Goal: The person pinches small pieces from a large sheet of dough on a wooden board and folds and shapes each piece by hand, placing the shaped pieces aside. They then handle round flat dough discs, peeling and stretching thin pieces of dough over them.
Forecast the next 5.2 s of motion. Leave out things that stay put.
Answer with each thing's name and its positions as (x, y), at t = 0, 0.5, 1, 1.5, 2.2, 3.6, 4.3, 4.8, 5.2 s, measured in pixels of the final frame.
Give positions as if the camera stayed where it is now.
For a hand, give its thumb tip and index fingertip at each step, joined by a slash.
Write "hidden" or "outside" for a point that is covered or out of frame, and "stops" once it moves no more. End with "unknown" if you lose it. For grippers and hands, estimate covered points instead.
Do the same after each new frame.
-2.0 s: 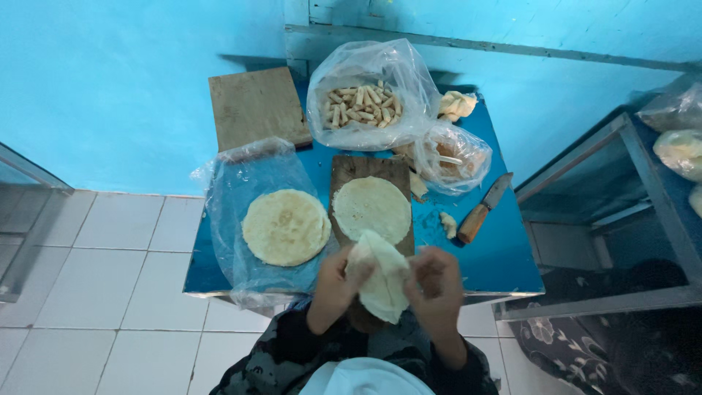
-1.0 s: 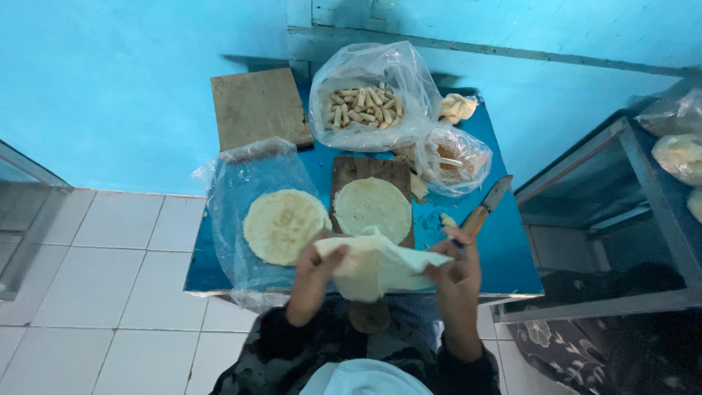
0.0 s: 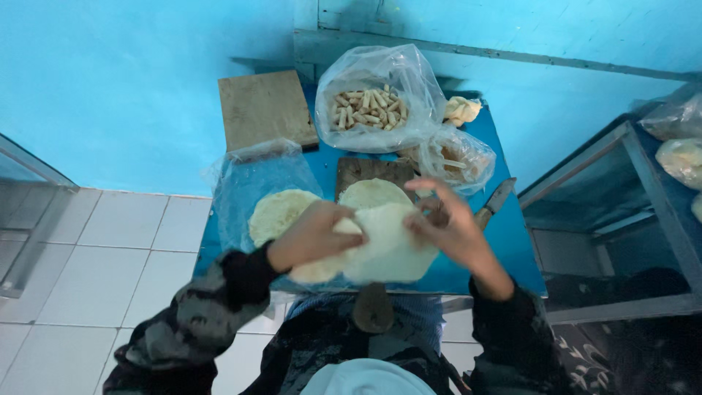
thin round dough sheet: (389, 244) (381, 211) (376, 208) stops
thin round dough sheet: (324, 259) (323, 227) (309, 209) (339, 241) (350, 239) (392, 259) (392, 259) (394, 260) (383, 270)
left hand: (362, 243)/(362, 233) (364, 194)/(359, 176) (327, 174)/(322, 168) (374, 239)/(366, 233) (369, 241)/(364, 229) (392, 262)/(389, 254) (394, 265)/(390, 258) (389, 264)/(388, 259) (386, 263)/(379, 260)
right hand: (408, 223)/(410, 190) (400, 184)/(407, 154) (385, 252)/(375, 231) (396, 223)/(392, 197) (383, 250)/(378, 232) (408, 266)/(432, 238) (404, 267)/(428, 242) (403, 266)/(429, 235) (398, 270)/(424, 238)

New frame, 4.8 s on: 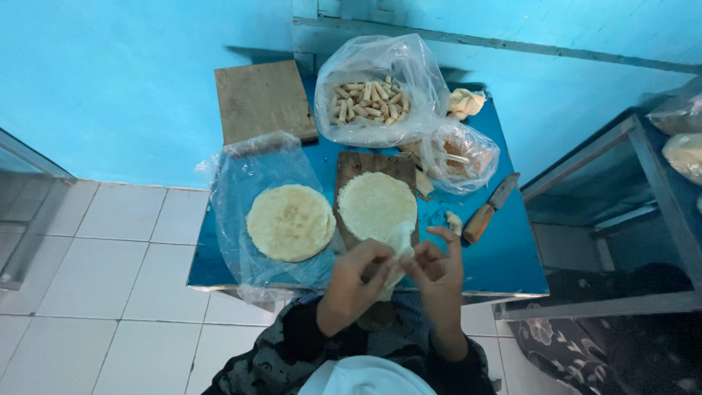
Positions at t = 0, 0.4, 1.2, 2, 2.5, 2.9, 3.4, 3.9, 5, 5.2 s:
thin round dough sheet: hidden hidden (394, 264) (380, 293) (404, 242) (448, 274) (391, 215) (378, 201) (377, 198) (377, 204)
thin round dough sheet: (395, 257) (383, 267) (389, 265) (375, 290) (318, 239) (298, 203) (292, 191) stops
left hand: (389, 261)/(388, 255) (386, 258)/(379, 256) (374, 262)/(369, 244) (378, 279)/(371, 251) (308, 221)/(305, 213) (325, 215)/(315, 189) (374, 198)/(374, 191) (359, 225)/(359, 221) (358, 225)/(354, 222) (358, 232)/(353, 229)
right hand: (403, 262)/(430, 231) (398, 266)/(425, 234) (411, 264)/(436, 234) (392, 270)/(410, 219) (441, 241)/(457, 211) (439, 264)/(445, 225) (426, 197)/(427, 165) (409, 235)/(401, 219) (404, 233)/(404, 215) (405, 241)/(403, 223)

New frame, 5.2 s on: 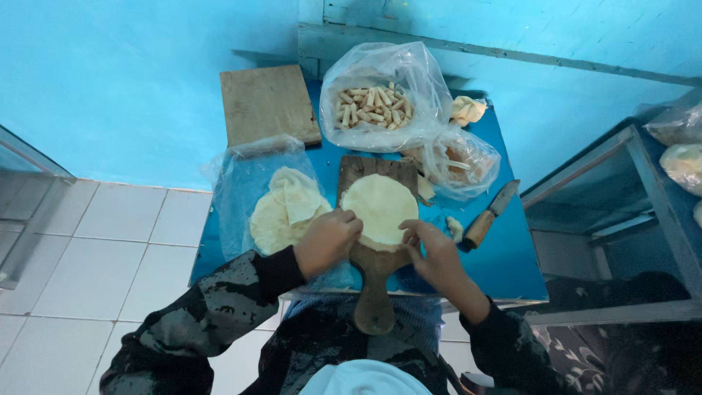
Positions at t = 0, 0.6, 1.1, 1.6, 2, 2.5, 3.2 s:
thin round dough sheet: (297, 195) (299, 198) (375, 236) (376, 266) (380, 225) (380, 214) (380, 207)
left hand: (359, 236)/(354, 233) (317, 200)/(307, 192) (364, 213)/(364, 211) (381, 251)/(383, 248) (371, 200)/(373, 188) (373, 184)/(373, 174) (331, 238)/(320, 230)
right hand: (405, 246)/(404, 228) (415, 243)/(416, 227) (397, 247)/(404, 192) (398, 267)/(397, 217) (398, 200)/(404, 171) (396, 186)/(401, 154) (362, 250)/(351, 233)

